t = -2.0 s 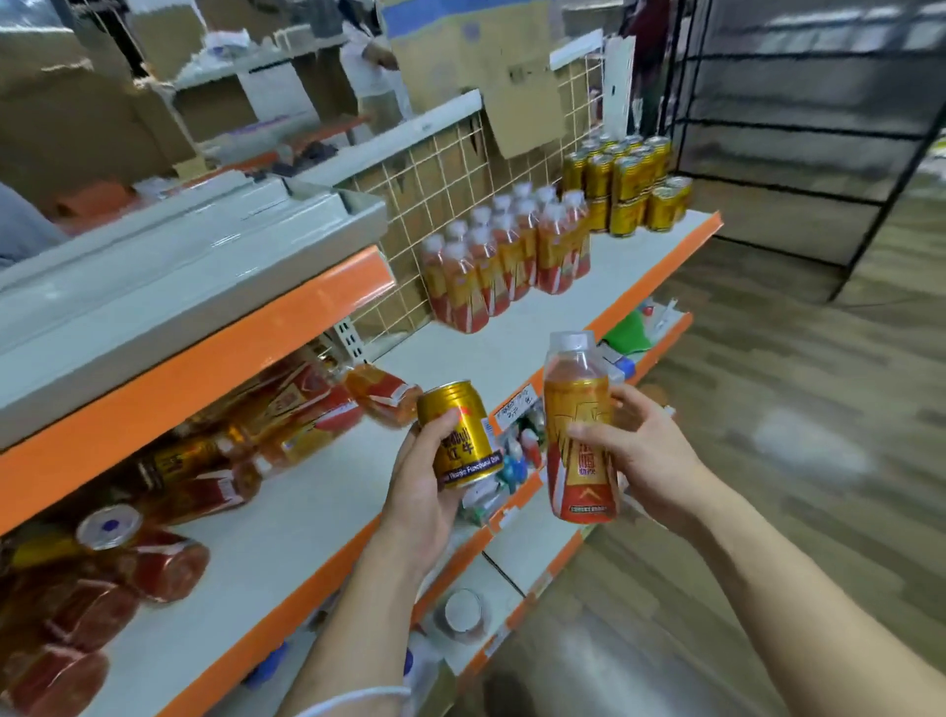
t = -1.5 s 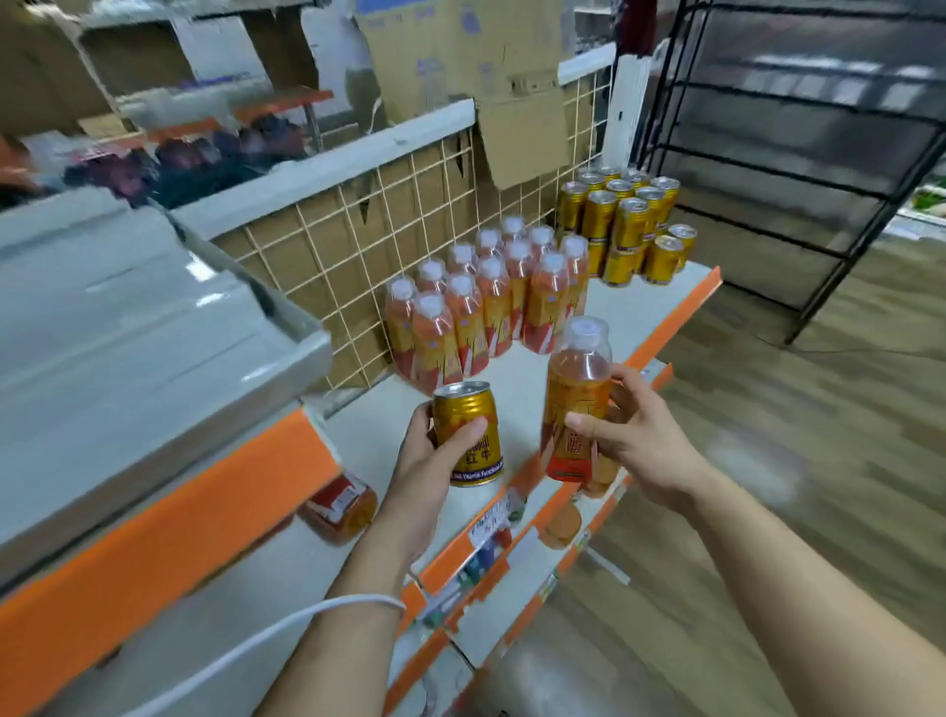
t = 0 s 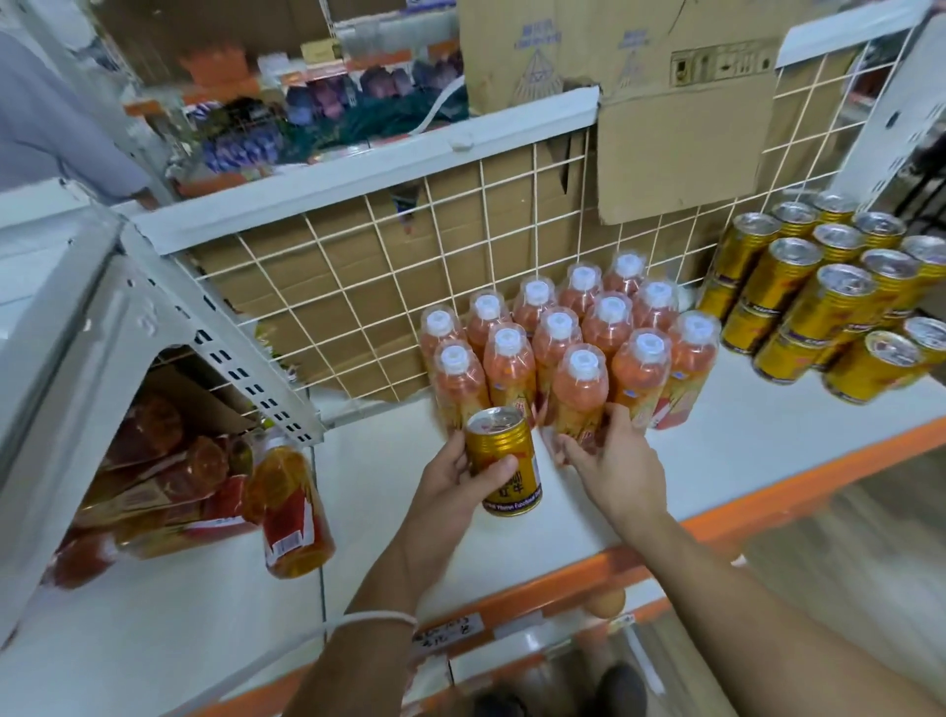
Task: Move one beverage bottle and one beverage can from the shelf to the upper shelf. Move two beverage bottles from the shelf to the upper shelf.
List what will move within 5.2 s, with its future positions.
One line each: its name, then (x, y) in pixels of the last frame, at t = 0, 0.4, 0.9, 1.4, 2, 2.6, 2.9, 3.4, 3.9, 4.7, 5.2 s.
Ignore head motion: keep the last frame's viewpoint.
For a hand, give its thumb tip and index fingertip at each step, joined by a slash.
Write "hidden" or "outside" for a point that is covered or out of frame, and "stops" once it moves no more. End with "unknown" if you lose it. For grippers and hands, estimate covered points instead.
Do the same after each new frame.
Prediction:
gold drink can: (503, 461) (515, 480) (774, 447) (908, 397) (862, 377) (879, 373) (884, 371) outside outside hidden hidden
left hand: (520, 467)/(505, 426) (535, 493)/(522, 439) (774, 458)/(732, 406) (892, 420)/(838, 380) (834, 420)/(789, 387) (839, 417)/(797, 396) (846, 414)/(799, 389) (864, 431)/(802, 406) (735, 700)/(631, 661) outside outside
right hand: (563, 436)/(600, 424) (565, 443)/(608, 423) (791, 452)/(796, 383) outside (927, 405)/(900, 339) (937, 413)/(907, 337) (936, 416)/(908, 336) outside/(892, 337) (817, 618)/(718, 540) outside/(346, 685) outside

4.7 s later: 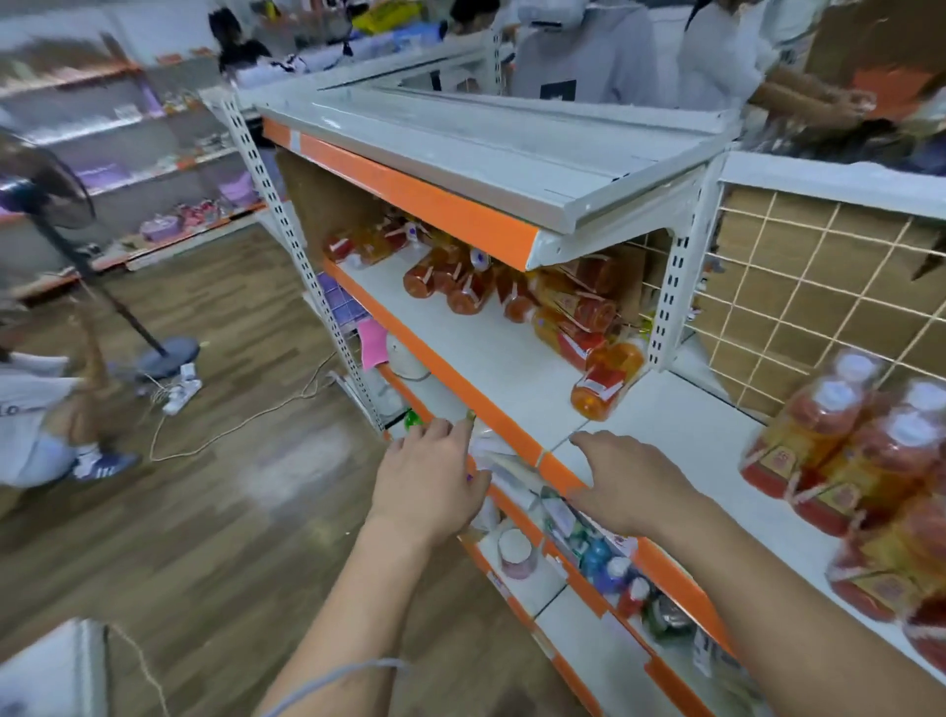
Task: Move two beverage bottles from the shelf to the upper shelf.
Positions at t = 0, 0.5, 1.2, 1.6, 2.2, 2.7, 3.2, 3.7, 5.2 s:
orange drink bottle: hidden (381, 244) (381, 244) (381, 244) (381, 244) (375, 239) (368, 239) (365, 240) (375, 272)
orange drink bottle: (426, 273) (426, 273) (426, 273) (426, 273) (426, 273) (410, 279) (406, 264) (405, 272) (375, 306)
left hand: (488, 464)/(471, 428) (404, 405)/(391, 381) (299, 332)/(298, 316) (321, 285)/(318, 276) (357, 262)/(350, 242) (356, 245)/(357, 237) (355, 222)/(368, 213) (349, 231)/(363, 216) (342, 277)/(374, 259)
right hand: (566, 486)/(571, 441) (455, 411)/(459, 376) (343, 328)/(357, 307) (351, 288)/(363, 275) (394, 269)/(430, 246) (375, 269)/(397, 278) (365, 267)/(394, 258) (365, 270)/(392, 262) (341, 285)/(366, 284)

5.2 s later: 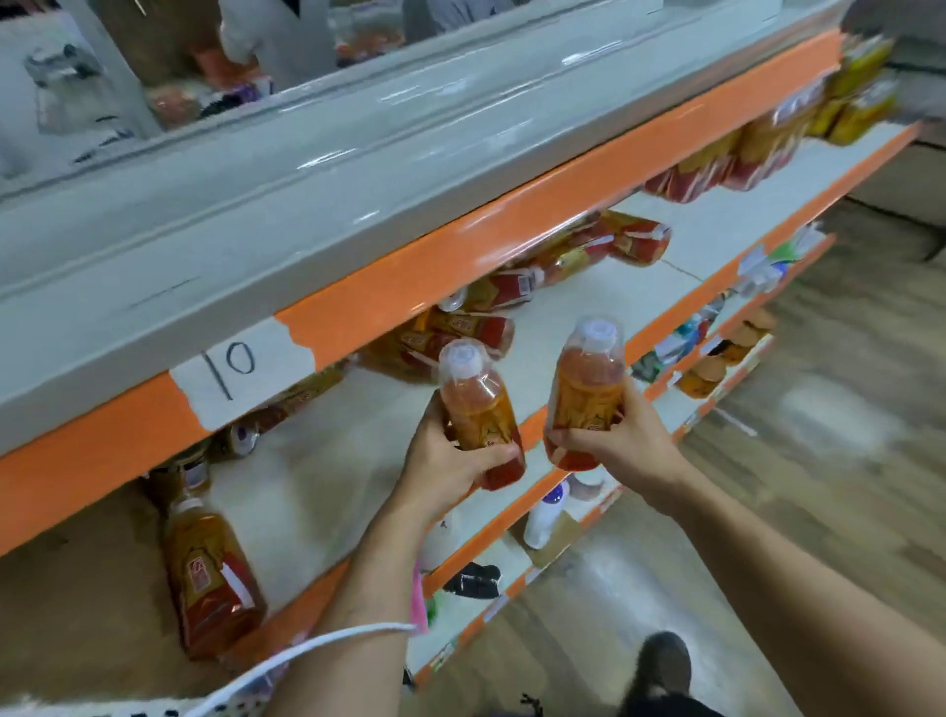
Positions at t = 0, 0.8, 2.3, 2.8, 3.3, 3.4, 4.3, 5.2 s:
orange drink bottle: (479, 414) (817, 228) (726, 177) (719, 169) (720, 156) stops
orange drink bottle: (585, 393) (887, 252) (755, 167) (737, 163) (728, 155) (732, 154) (750, 151) (750, 151)
left hand: (515, 454)/(476, 397) (844, 256)/(817, 217) (756, 189)/(713, 173) (750, 181)/(714, 175) (752, 170)/(721, 161) (753, 169)/(720, 159) (710, 269)/(665, 263) (558, 363)/(514, 364)
right hand: (553, 440)/(576, 380) (862, 273)/(886, 238) (753, 181)/(744, 167) (745, 180)/(749, 179) (743, 176)/(748, 185) (742, 174)/(748, 188) (722, 261)/(684, 240) (574, 340)/(536, 316)

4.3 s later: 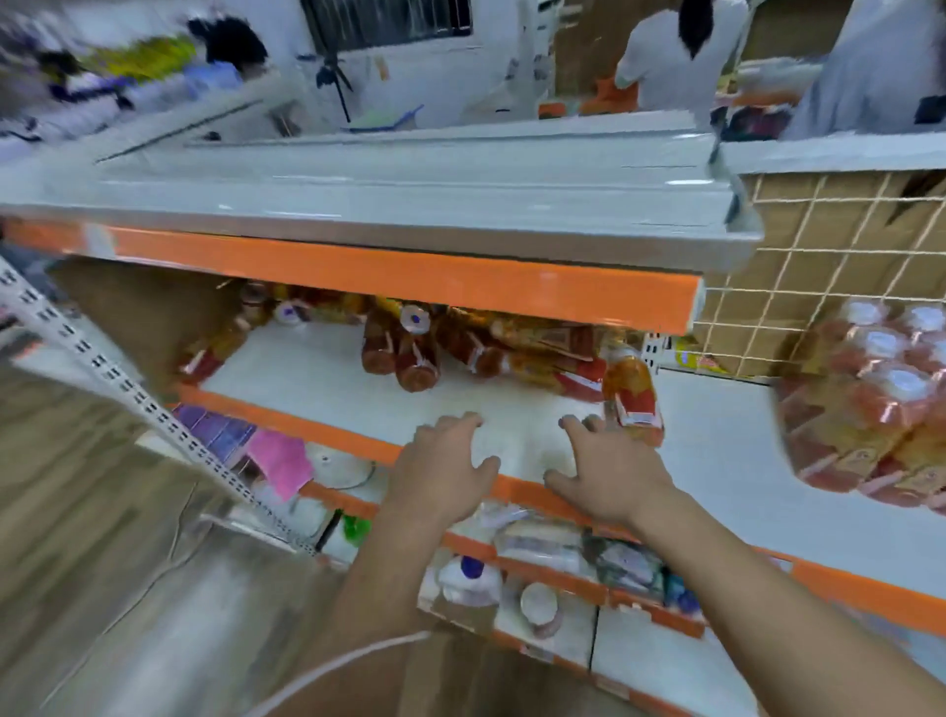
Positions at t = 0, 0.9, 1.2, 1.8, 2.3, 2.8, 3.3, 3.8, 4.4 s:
orange drink bottle: (380, 342) (380, 342) (380, 342) (371, 328) (352, 370) (311, 363) (381, 389) (568, 436) (876, 519)
orange drink bottle: (415, 359) (415, 359) (415, 359) (410, 348) (392, 384) (395, 366) (448, 422) (678, 519) outside
left hand: (495, 450)/(480, 410) (345, 397)/(339, 375) (337, 383)/(343, 363) (385, 339)/(362, 332) (370, 373)/(347, 373) (302, 376)/(321, 368) (364, 409)/(390, 387) (560, 481)/(575, 442) (901, 579)/(888, 510)
right hand: (544, 466)/(561, 422) (388, 401)/(407, 369) (361, 388)/(389, 363) (392, 363)/(425, 349) (365, 386)/(391, 393) (377, 371)/(390, 376) (419, 434)/(446, 425) (626, 539)/(679, 520) outside

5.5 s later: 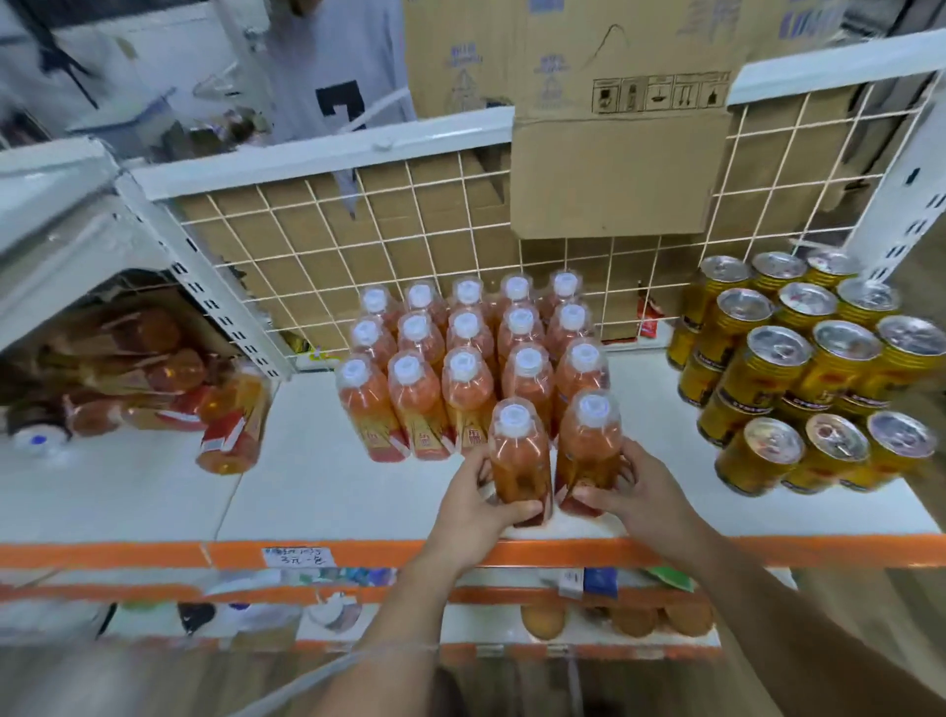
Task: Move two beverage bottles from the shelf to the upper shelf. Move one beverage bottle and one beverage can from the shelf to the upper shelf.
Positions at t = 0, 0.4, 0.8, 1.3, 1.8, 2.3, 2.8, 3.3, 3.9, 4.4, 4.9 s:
orange drink bottle: (519, 460) (533, 455) (531, 453) stops
left hand: (538, 512)/(515, 449) (548, 503)/(524, 449) (539, 499)/(518, 449) (539, 490)/(517, 453) (437, 520)/(418, 466) outside outside outside outside outside outside
right hand: (573, 494)/(588, 440) (582, 491)/(597, 437) (574, 482)/(596, 435) (575, 485)/(593, 430) (519, 509)/(536, 493) (61, 683)/(85, 581) outside outside outside outside outside

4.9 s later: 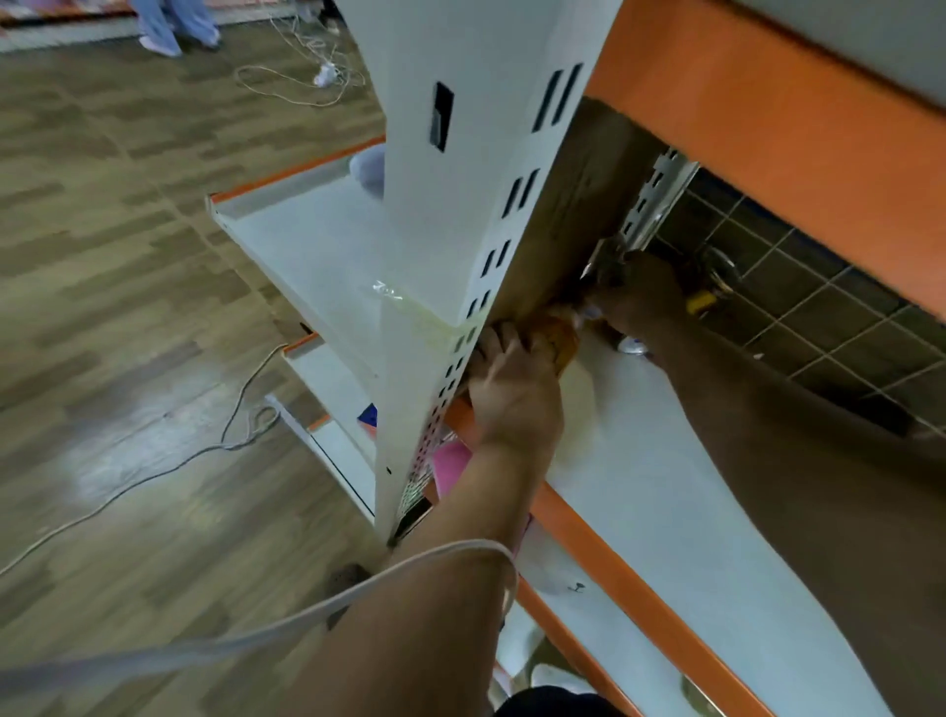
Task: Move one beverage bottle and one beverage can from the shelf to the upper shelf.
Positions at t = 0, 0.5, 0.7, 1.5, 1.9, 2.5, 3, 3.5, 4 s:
orange drink bottle: (544, 340) (579, 438) (610, 458) (790, 698) outside outside outside outside outside
gold drink can: (701, 284) (714, 417) (763, 478) outside outside outside hidden hidden hidden
left hand: (542, 397)/(524, 354) (638, 438)/(572, 424) (727, 530)/(576, 450) outside outside unknown
right hand: (582, 301)/(605, 277) (766, 430)/(743, 438) (819, 521)/(768, 507) outside unknown

